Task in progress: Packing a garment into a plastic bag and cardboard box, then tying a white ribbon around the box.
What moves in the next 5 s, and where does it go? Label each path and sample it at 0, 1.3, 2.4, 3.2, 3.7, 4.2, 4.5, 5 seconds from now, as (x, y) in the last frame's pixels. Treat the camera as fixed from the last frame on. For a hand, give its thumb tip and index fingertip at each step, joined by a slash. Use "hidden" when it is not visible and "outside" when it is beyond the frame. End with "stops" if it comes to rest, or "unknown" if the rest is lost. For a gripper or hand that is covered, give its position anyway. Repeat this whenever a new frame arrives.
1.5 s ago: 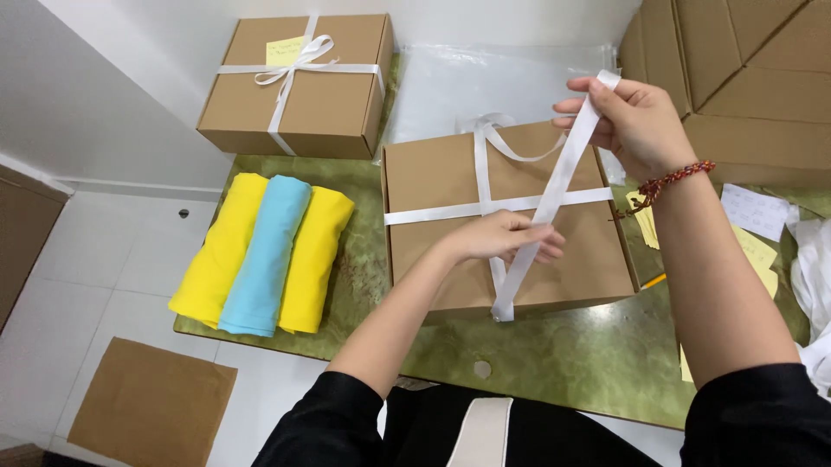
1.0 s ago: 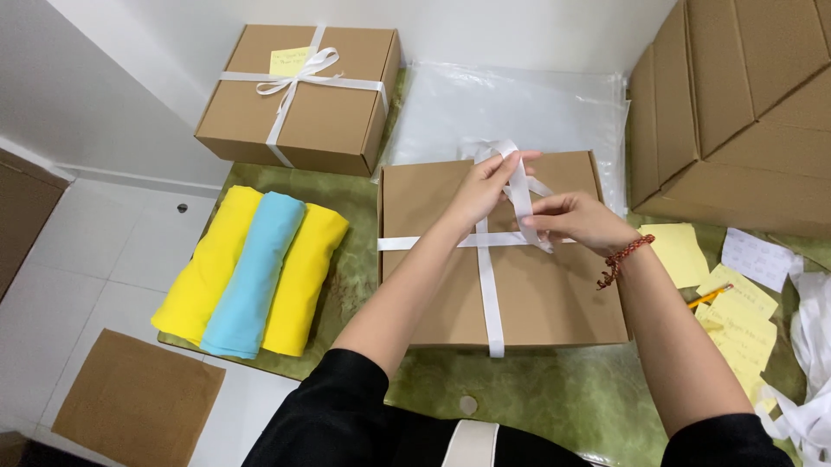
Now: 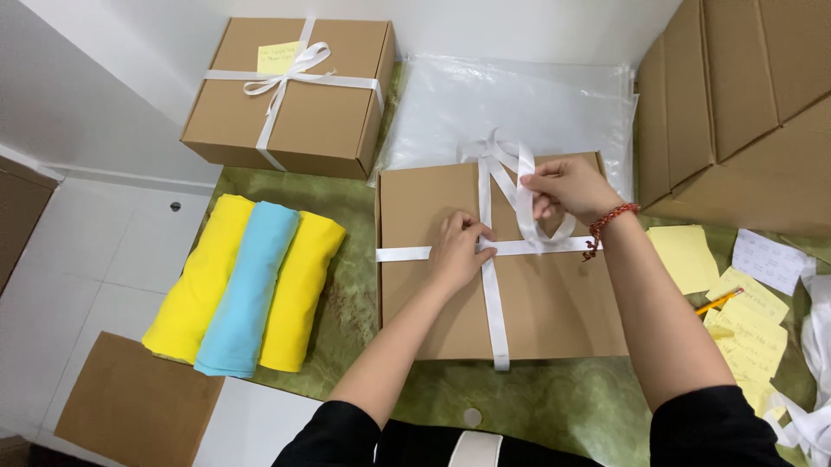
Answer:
white ribbon: (504, 227) (501, 227) (503, 238) (532, 269) (493, 309) (498, 289) (501, 286) (498, 273)
left hand: (492, 256)/(489, 243) (489, 248)/(491, 242) (517, 290)/(497, 269) (533, 330)/(539, 309) (458, 284)/(487, 282) (497, 310)/(497, 296) (506, 288)/(494, 278) (513, 308)/(494, 288)
right hand: (527, 181)/(525, 183) (512, 189)/(512, 192) (500, 230)/(507, 228) (556, 280)/(548, 288) (490, 364)/(487, 354) (522, 402)/(501, 395) (548, 430)/(529, 423) (530, 303)/(529, 294)

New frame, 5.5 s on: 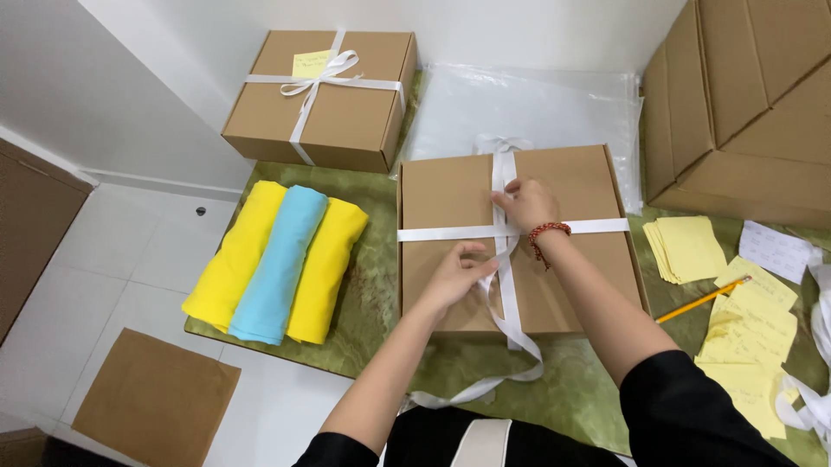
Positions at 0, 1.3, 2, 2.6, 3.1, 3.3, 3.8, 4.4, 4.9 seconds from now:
white ribbon: (504, 239) (499, 235) (520, 229) (522, 229) (509, 227) (511, 227) (518, 231) (520, 233) (508, 232)
left hand: (498, 264)/(481, 250) (489, 267)/(488, 249) (490, 248)/(506, 223) (497, 248)/(500, 230) (462, 223)/(468, 206) (402, 211)/(395, 206) (488, 232)/(483, 233) (517, 251)/(499, 253) (476, 257)/(472, 263)
right hand: (494, 196)/(507, 193) (487, 192)/(499, 194) (663, 174)/(669, 162) (535, 232)/(534, 213) (540, 214)/(541, 211) (550, 227)/(549, 226) (537, 237)/(537, 237) (532, 216)/(528, 225) (546, 218)/(539, 230)

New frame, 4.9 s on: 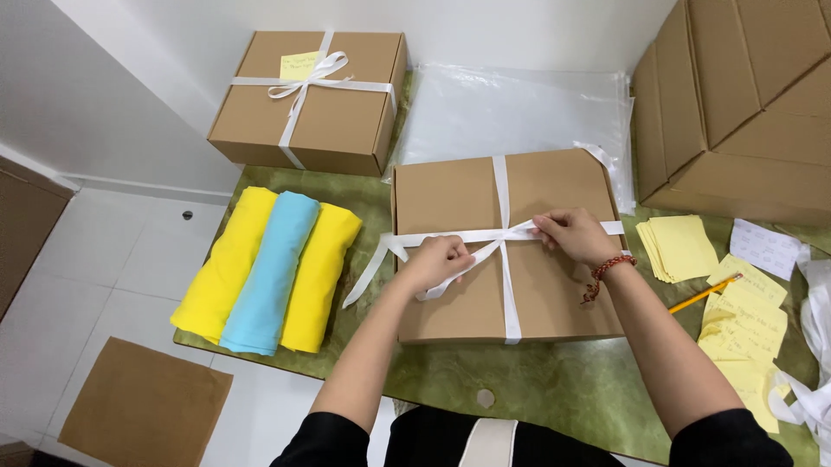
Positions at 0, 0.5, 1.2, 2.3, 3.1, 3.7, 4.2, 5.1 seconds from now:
white ribbon: (503, 236) (502, 244) (496, 265) (496, 255) (503, 286) (499, 279) (502, 284) (510, 291)
brown cardboard box: (509, 241) (509, 241) (501, 270) (497, 267) (506, 288) stops
left hand: (471, 262)/(466, 267) (461, 258)/(456, 257) (452, 255)/(447, 260) (473, 189)/(476, 208) (496, 265)/(503, 256) (508, 280)/(512, 271) (490, 261)/(504, 248) (498, 286)/(521, 259)
right hand: (539, 221)/(533, 233) (549, 239)/(543, 252) (522, 261)/(532, 288) (558, 222)/(561, 252) (540, 268)/(532, 280) (501, 289)/(480, 261) (517, 284)/(514, 270) (520, 278)/(510, 277)

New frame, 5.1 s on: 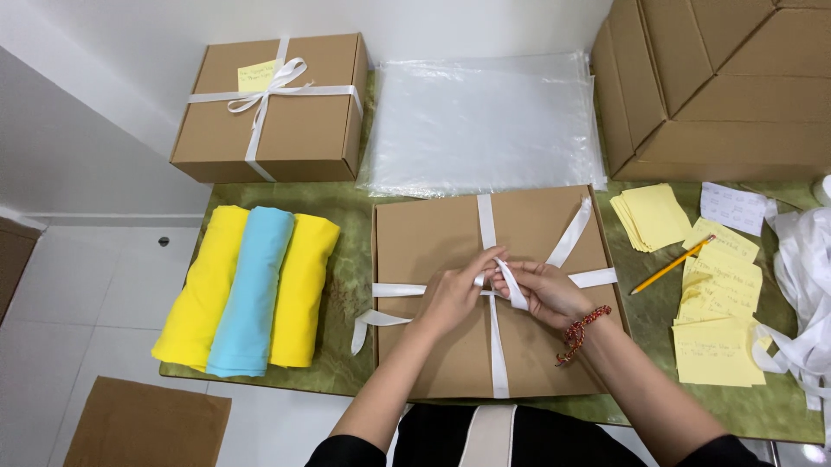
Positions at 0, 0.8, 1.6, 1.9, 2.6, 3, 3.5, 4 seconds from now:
left hand: (482, 279)/(502, 250) (425, 268)/(438, 246) (470, 332)/(470, 298) (441, 312)/(436, 295) (461, 315)/(460, 295) (467, 280)/(468, 272) (488, 290)/(481, 284) (492, 279)/(487, 285)
right hand: (504, 269)/(495, 269) (593, 255)/(591, 259) (528, 284)/(524, 239) (554, 318)/(538, 290) (532, 273)/(522, 261) (502, 295)/(506, 284) (506, 291)/(509, 289) (507, 307)/(508, 306)

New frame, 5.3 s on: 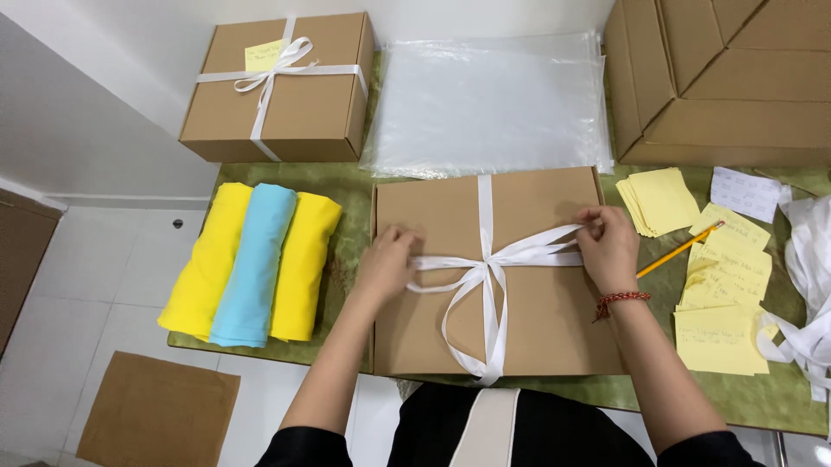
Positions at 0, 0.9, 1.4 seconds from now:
left hand: (415, 269)/(419, 239) (484, 254)/(491, 231) (549, 226)/(540, 206)
right hand: (586, 234)/(580, 221) (641, 250)/(663, 262) (656, 259)/(646, 268)

